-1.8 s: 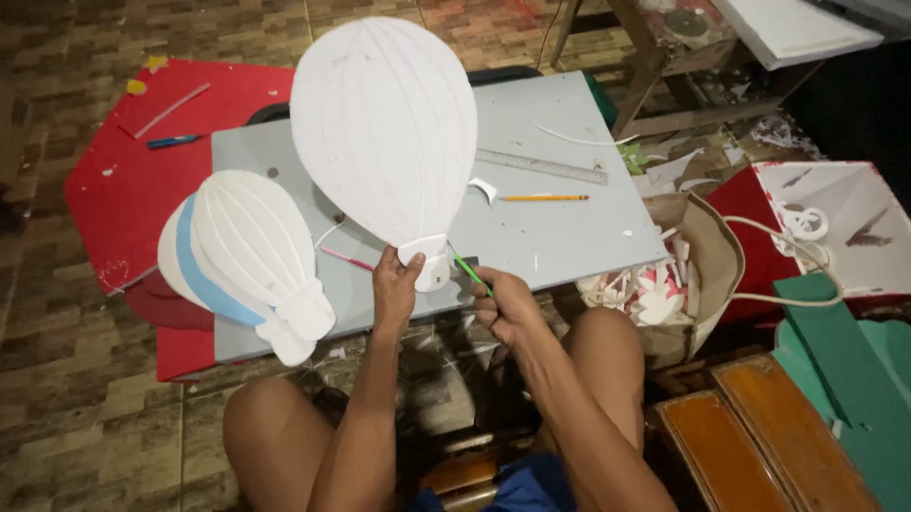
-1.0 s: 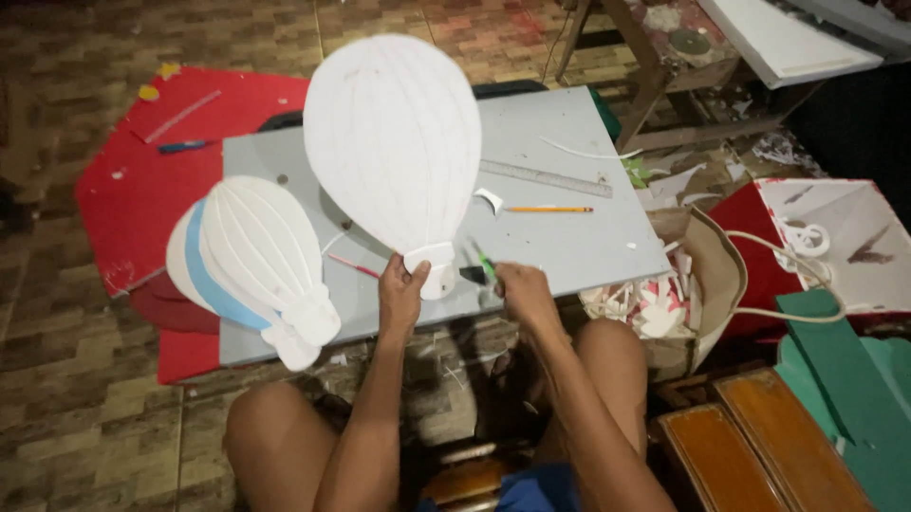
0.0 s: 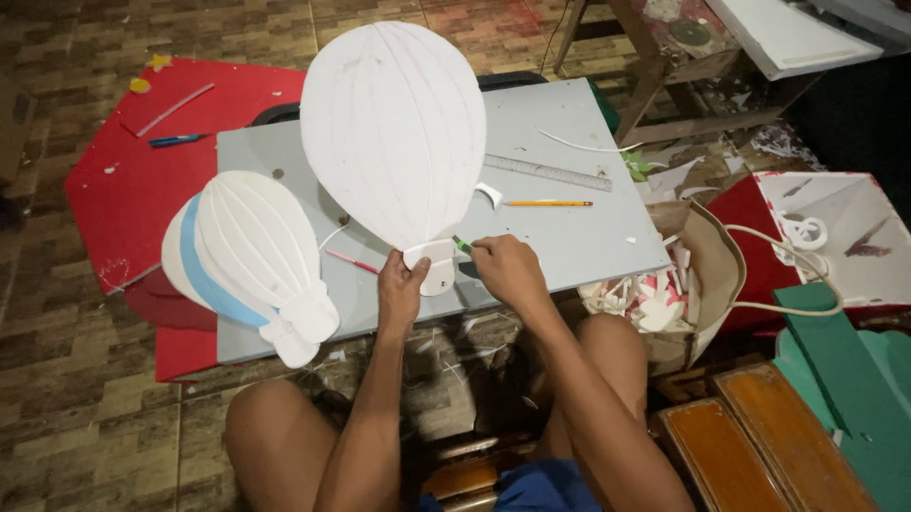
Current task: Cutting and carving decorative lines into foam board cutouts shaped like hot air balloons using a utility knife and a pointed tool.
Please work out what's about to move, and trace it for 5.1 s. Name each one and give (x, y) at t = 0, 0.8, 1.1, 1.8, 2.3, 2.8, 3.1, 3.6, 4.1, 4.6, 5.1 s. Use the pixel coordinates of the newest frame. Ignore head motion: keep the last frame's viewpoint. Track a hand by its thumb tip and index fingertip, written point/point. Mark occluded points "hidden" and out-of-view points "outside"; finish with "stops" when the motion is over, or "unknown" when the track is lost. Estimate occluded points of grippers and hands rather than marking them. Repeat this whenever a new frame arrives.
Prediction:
white foam hot air balloon cutout: (397, 145) (395, 148) (385, 150) (380, 127) (380, 143) (374, 170) (391, 184) (402, 204) stops
green-handled knife: (465, 247) (498, 226) (530, 248) (459, 254) (499, 251) (482, 239) (521, 212) (510, 247) (488, 262) (504, 281) (489, 185)
left hand: (426, 261)/(418, 248) (424, 258)/(414, 242) (413, 246)/(404, 233) (401, 251)/(387, 226) (395, 254)/(381, 237) (400, 265)/(389, 256) (412, 277)/(401, 268) (411, 281)/(406, 269) (441, 291)/(439, 282) (400, 247)/(409, 250) (452, 289)/(433, 253)
right hand: (479, 252)/(471, 249) (510, 234)/(508, 230) (528, 261)/(532, 258) (471, 276)/(469, 254) (493, 271)/(498, 276) (463, 249)/(458, 250) (507, 220)/(498, 212) (504, 255)/(492, 250) (498, 269)/(479, 269) (515, 288)/(501, 293) (475, 188)/(484, 207)

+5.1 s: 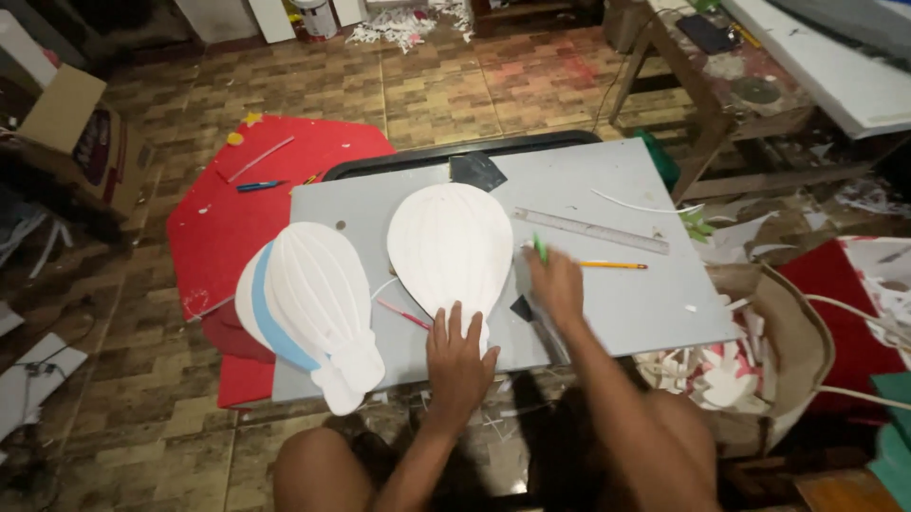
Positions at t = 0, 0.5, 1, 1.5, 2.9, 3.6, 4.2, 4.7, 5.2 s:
white foam hot air balloon cutout: (453, 265) (453, 271) (459, 273) (453, 255) (392, 260) (352, 309) (467, 310) (484, 315) (487, 310)
green-handled knife: (539, 247) (508, 160) (518, 139) (606, 312) (614, 307) stops
large black sandpaper piece: (481, 172) (473, 165) (492, 139) (570, 298) (566, 313) stops
wooden-handled carving tool: hidden hidden hidden hidden hidden (415, 211) (572, 274) (574, 276) (528, 274)
left hand: (498, 351)/(479, 315) (487, 370)/(453, 352) (489, 366)/(444, 352) (567, 354)/(552, 310) (395, 303)/(390, 299) (345, 364)/(345, 346) (447, 350)/(444, 336) (442, 305)/(432, 293) (449, 293)/(431, 285)
right hand: (525, 252)/(533, 270) (494, 173)/(515, 170) (505, 155)/(515, 149) (585, 316)/(601, 311) (455, 327)/(463, 314) (411, 227)/(425, 233) (550, 292)/(554, 286) (551, 303)/(567, 279) (539, 303)/(534, 283)

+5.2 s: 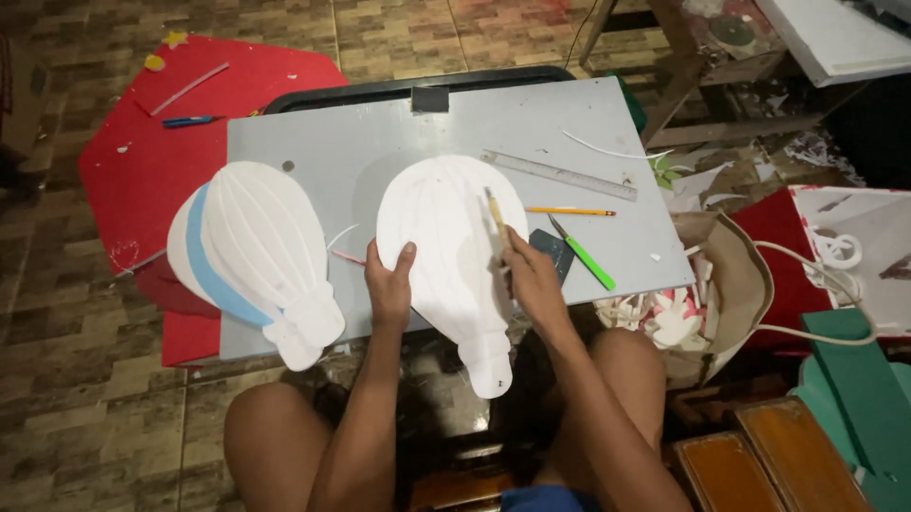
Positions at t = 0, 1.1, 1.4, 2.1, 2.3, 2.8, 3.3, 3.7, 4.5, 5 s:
wooden-handled carving tool: (498, 222) (445, 191) (444, 191) (441, 189) (441, 190) (441, 192) (439, 199) (439, 204) (440, 215) (441, 224)
right hand: (510, 253)/(504, 232) (455, 219)/(453, 195) (453, 218)/(453, 196) (449, 216)/(451, 196) (449, 217)/(450, 197) (451, 222)/(452, 200) (449, 226)/(451, 206) (450, 232)/(450, 212) (452, 244)/(454, 223) (454, 252)/(454, 231)

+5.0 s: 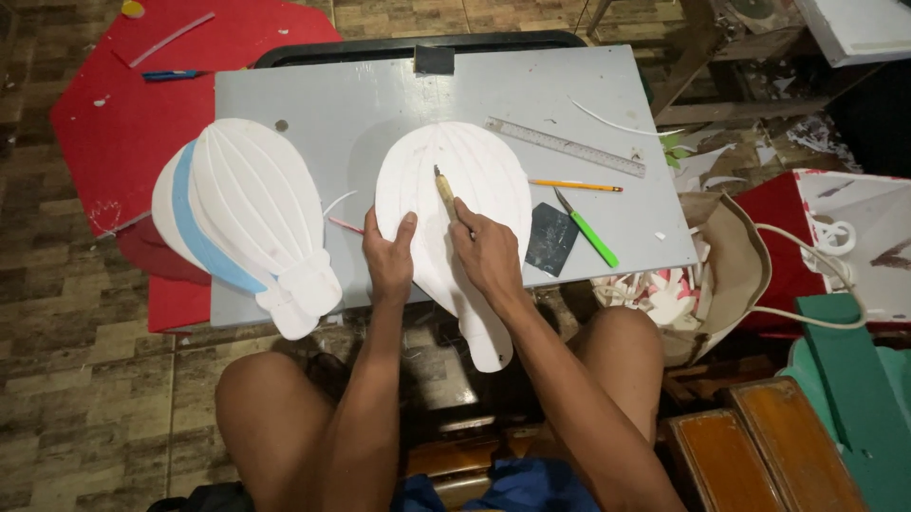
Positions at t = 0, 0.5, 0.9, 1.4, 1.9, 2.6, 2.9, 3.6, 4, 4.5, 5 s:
wooden-handled carving tool: (447, 196) (448, 206) (448, 214) (450, 225) (452, 236) (458, 256) (461, 265) (469, 284) (476, 298) (482, 310) (488, 319)
right hand: (460, 226)/(459, 205) (460, 236)/(459, 214) (462, 245)/(460, 221) (464, 257)/(460, 231) (467, 269)/(464, 242) (476, 289)/(468, 262) (483, 298)/(472, 269) (495, 315)/(479, 288) (500, 323)/(486, 304) (506, 333)/(499, 330) (506, 353)/(532, 375)

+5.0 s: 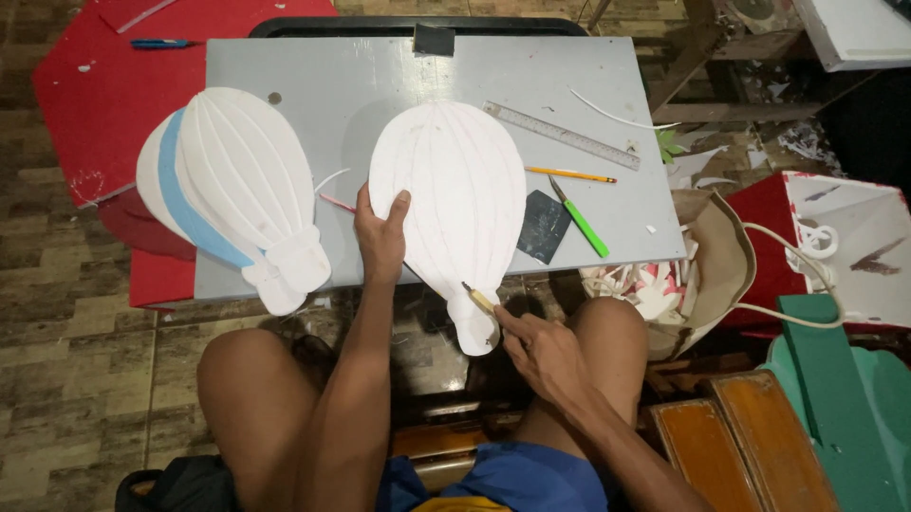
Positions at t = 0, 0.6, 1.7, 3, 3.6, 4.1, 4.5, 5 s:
white foam hot air balloon cutout: (450, 212) (450, 212) (442, 184) (454, 244) (459, 198) (451, 229) (448, 252) (481, 224)
wooden-handled carving tool: (484, 303) (488, 309) (443, 219) (537, 231) (426, 237) (489, 246) (552, 232) (599, 218)
left hand: (406, 193)/(381, 178) (406, 194)/(381, 178) (378, 219)/(374, 203) (396, 214)/(377, 185) (402, 256)/(393, 212) (385, 212)/(361, 194) (396, 192)/(368, 159) (419, 144)/(392, 89)
right hand: (500, 337)/(525, 359) (508, 339)/(505, 341) (458, 252)/(458, 229) (545, 268)/(533, 254) (445, 280)/(440, 268) (493, 287)/(497, 264) (530, 261)/(545, 254) (561, 246)/(575, 238)

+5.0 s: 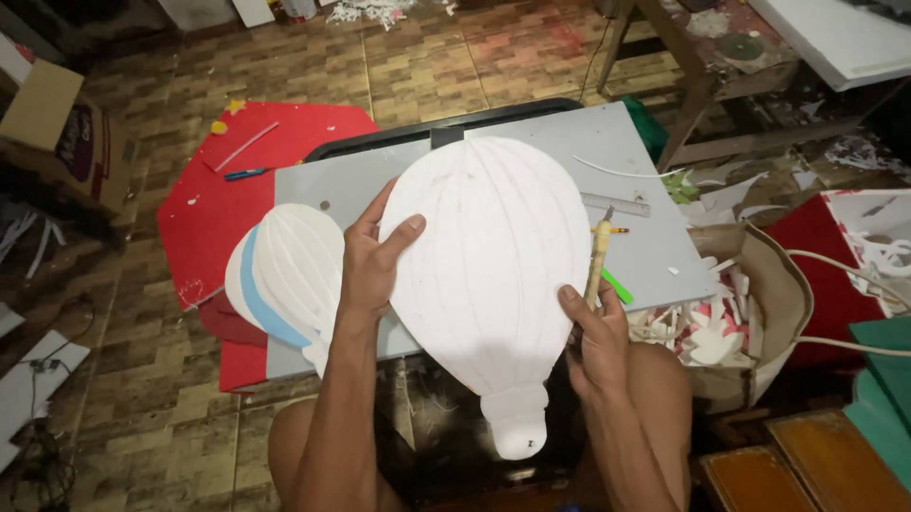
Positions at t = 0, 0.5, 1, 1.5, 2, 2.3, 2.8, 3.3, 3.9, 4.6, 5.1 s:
white foam hot air balloon cutout: (488, 277) (494, 276) (490, 276) (485, 288) (474, 264) (483, 264) (485, 266) (483, 263) (482, 340) (482, 334) (480, 332)
wooden-handled carving tool: (598, 259) (608, 260) (605, 265) (598, 247) (581, 197) (475, 270) (424, 301) (409, 303) (562, 310) (504, 294) (475, 280)
left hand: (423, 219)/(401, 180) (421, 218)/(396, 167) (418, 225)/(396, 172) (411, 252)/(407, 217) (403, 287)/(403, 273) (411, 291)/(400, 277) (415, 294)/(407, 277) (415, 296)/(407, 279) (427, 296)/(427, 265) (436, 291)/(431, 263) (433, 290)/(430, 264)
right hand: (565, 289)/(581, 280) (573, 292)/(582, 284) (573, 297)/(585, 288) (569, 282)/(589, 262) (591, 231)/(581, 214) (494, 299)/(491, 280) (442, 326)/(439, 304) (431, 338)/(426, 310) (571, 351)/(566, 327) (515, 321)/(513, 305) (485, 300)/(486, 287)

